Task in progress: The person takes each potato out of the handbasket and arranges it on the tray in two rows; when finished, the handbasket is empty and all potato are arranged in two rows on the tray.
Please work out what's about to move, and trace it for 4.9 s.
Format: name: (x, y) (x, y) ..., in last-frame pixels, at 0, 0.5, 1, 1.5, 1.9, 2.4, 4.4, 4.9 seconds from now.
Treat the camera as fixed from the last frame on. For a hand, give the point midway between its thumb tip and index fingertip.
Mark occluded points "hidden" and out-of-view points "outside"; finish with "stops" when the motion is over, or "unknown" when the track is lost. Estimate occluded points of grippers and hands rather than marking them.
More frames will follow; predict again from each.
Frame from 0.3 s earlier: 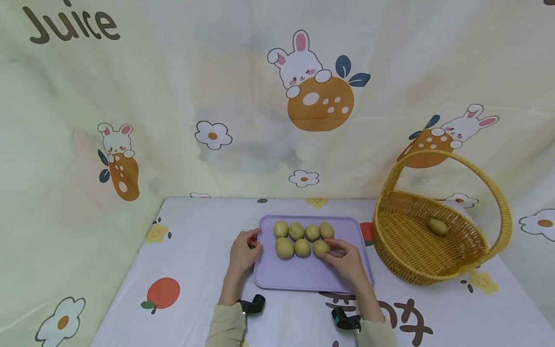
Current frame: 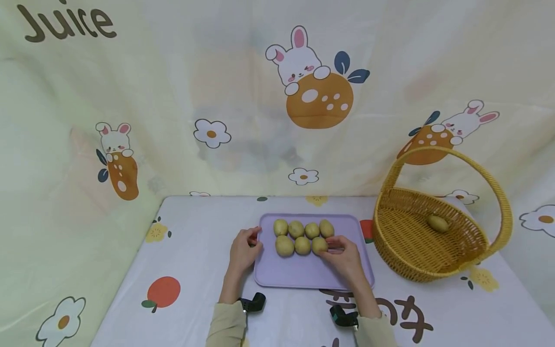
small yellow-brown potato: (438, 223) (438, 223) (438, 223) (438, 223) hidden hidden (424, 225) (421, 222)
right hand: (330, 244) (331, 244) (343, 236) (374, 219) (404, 210) (425, 203) (429, 222) unknown

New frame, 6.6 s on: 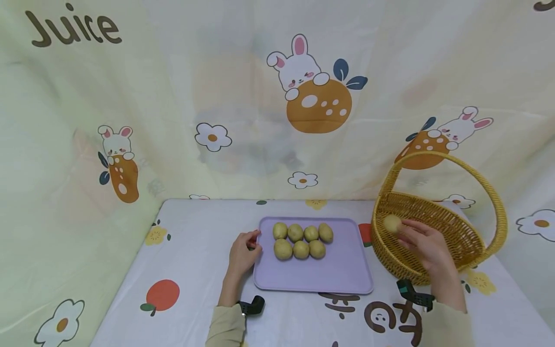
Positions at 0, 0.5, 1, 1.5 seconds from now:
small yellow-brown potato: (393, 224) (364, 221) (341, 232) hidden
right hand: (403, 221) (375, 218) (353, 228) unknown

